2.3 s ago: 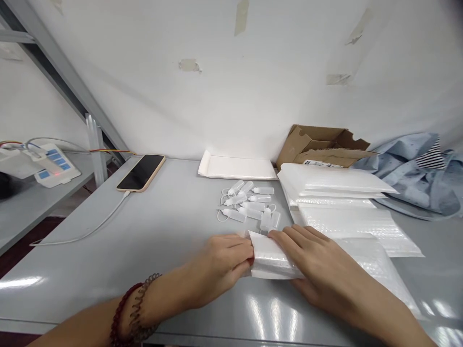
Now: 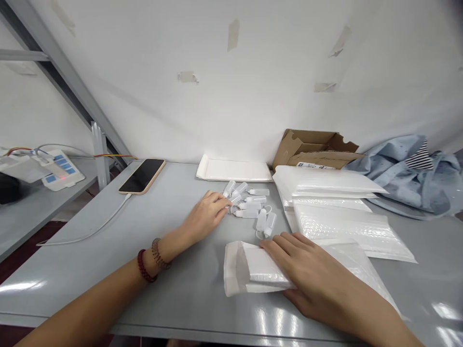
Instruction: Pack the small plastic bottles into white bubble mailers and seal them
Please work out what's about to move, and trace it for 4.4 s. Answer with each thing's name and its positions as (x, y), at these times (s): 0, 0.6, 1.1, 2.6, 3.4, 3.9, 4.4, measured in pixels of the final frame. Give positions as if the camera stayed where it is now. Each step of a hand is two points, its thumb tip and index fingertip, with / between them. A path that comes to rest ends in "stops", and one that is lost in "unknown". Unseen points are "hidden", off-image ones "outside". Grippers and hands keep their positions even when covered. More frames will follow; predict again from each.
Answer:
white bubble mailer: (307, 272) (302, 253) (300, 263) (276, 271) (296, 249) (305, 233) (330, 207)
white bubble mailer: (352, 231) (352, 231) (352, 231) (352, 231) (352, 231) (361, 266) (341, 247)
small plastic bottle: (233, 200) (231, 217) hidden hidden hidden hidden hidden
left hand: (226, 207)/(234, 206) (219, 218)/(225, 214) (244, 258)/(241, 278) (223, 249)/(211, 254) (235, 247)/(237, 260) (244, 234)/(242, 258) (278, 226)/(283, 243)
right hand: (296, 281)/(269, 266) (295, 259)/(269, 237) (284, 270)/(256, 241) (239, 286)/(223, 263) (265, 246)/(252, 245) (359, 257)/(345, 245) (348, 241)/(347, 246)

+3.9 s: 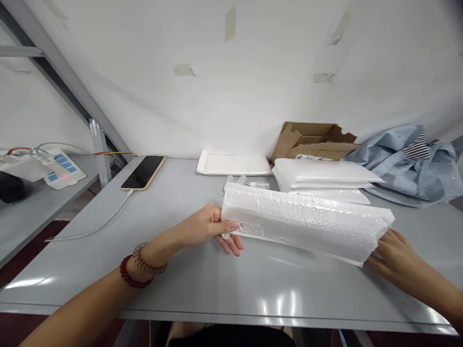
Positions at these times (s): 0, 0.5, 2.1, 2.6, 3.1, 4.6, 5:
white bubble mailer: (304, 222) (334, 196) (344, 207) stops
white bubble mailer: (234, 164) (234, 164) (237, 165) (230, 147) (274, 182) (314, 210) (311, 219)
white bubble mailer: (358, 253) (339, 235) (354, 238) stops
left hand: (246, 224)/(243, 246) (278, 215)/(282, 231) (203, 165)/(206, 166) (194, 148)/(194, 150) (215, 176)/(212, 181) (218, 185)/(223, 182) (243, 210)/(251, 207)
right hand: (355, 244)/(343, 233) (346, 230)/(344, 234) unknown

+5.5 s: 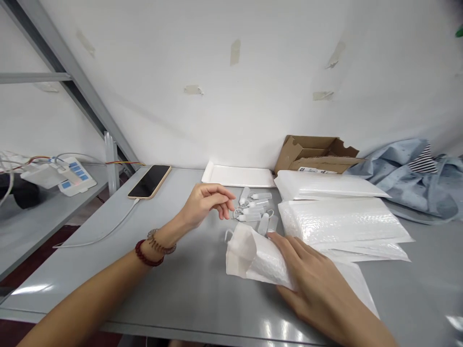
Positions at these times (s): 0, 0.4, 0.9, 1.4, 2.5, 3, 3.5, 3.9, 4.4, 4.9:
white bubble mailer: (297, 272) (304, 286) (299, 288) (309, 294) (303, 287) (300, 286) (308, 297) (283, 293) (279, 288) (285, 291)
small plastic bottle: (244, 196) (246, 193) (236, 255) hidden hidden hidden hidden hidden hidden hidden
small plastic bottle: (263, 224) (263, 224) (263, 224) (263, 224) (249, 233) (239, 248) hidden hidden hidden hidden
left hand: (229, 199)/(235, 203) (248, 196)/(243, 197) (226, 259)/(226, 261) (240, 262)/(247, 282) (240, 249)/(240, 239) (233, 249)/(238, 249) (247, 281)/(241, 294) (228, 259)/(221, 270) (224, 253)/(220, 266) (219, 288)/(237, 263)
right hand: (288, 273)/(267, 237) (286, 286)/(270, 249) (275, 285)/(264, 246) (280, 291)/(269, 253) (274, 276)/(267, 241) (272, 277)/(263, 242) (274, 289)/(261, 251) (259, 297)/(243, 253) (236, 303)/(223, 270) (242, 306)/(225, 275)

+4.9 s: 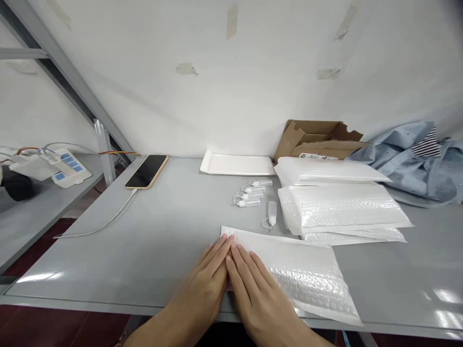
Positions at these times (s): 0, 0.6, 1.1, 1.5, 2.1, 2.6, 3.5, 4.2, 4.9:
white bubble mailer: (286, 273) (284, 270) (321, 293) (371, 195) (353, 200) stops
white bubble mailer: (238, 164) (238, 164) (238, 164) (238, 164) (238, 164) (242, 163) (251, 279) (280, 277) (285, 275)
left hand: (221, 272)/(238, 248) (223, 292)/(233, 250) (233, 269)/(247, 273) (311, 194)/(307, 202) (243, 174)/(240, 175) (224, 170)/(222, 175) (213, 338)/(218, 315) (223, 248)/(227, 224) (245, 264)/(242, 271)
right hand: (244, 287)/(227, 259) (236, 288)/(226, 257) (272, 281)/(259, 278) (362, 208)/(359, 178) (342, 204)/(332, 186) (333, 209)/(327, 183) (232, 309)/(230, 235) (265, 297)/(258, 247) (280, 288)/(263, 248)

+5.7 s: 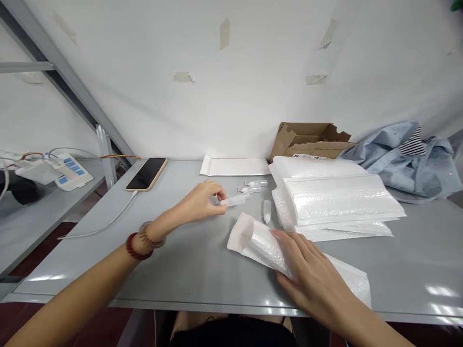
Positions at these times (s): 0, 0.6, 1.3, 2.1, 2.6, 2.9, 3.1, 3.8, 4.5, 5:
white bubble mailer: (297, 260) (299, 258) (302, 268) (288, 262) (274, 259) (253, 262) (255, 260) (267, 261) (268, 262) (340, 266)
small plastic bottle: (267, 210) (267, 210) (254, 197) hidden hidden hidden hidden hidden hidden hidden
left hand: (224, 207)/(224, 206) (252, 213)/(260, 218) (250, 205)/(252, 201) unknown
right hand: (287, 266)/(270, 235) (291, 269)/(274, 235) (292, 279)/(272, 241) (265, 268)/(247, 236) (253, 262)/(239, 231) (229, 281)/(206, 258) (224, 278)/(205, 254) (218, 282)/(211, 253) (214, 285)/(210, 259) (303, 258)/(276, 249)

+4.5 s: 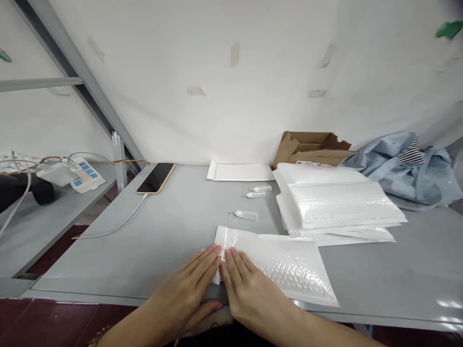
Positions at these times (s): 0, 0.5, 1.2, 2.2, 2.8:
white bubble mailer: (275, 263) (344, 264) (328, 172) (333, 169) (333, 169)
white bubble mailer: (241, 172) (241, 172) (241, 172) (222, 151) (256, 238)
left hand: (212, 294)/(228, 256) (258, 241)/(254, 251) (285, 164)/(284, 170) (184, 142)/(183, 145) (216, 240)/(223, 222)
right hand: (223, 285)/(219, 260) (311, 254)/(286, 247) (328, 185)/(324, 174) (267, 213)/(272, 184) (248, 258)/(230, 203)

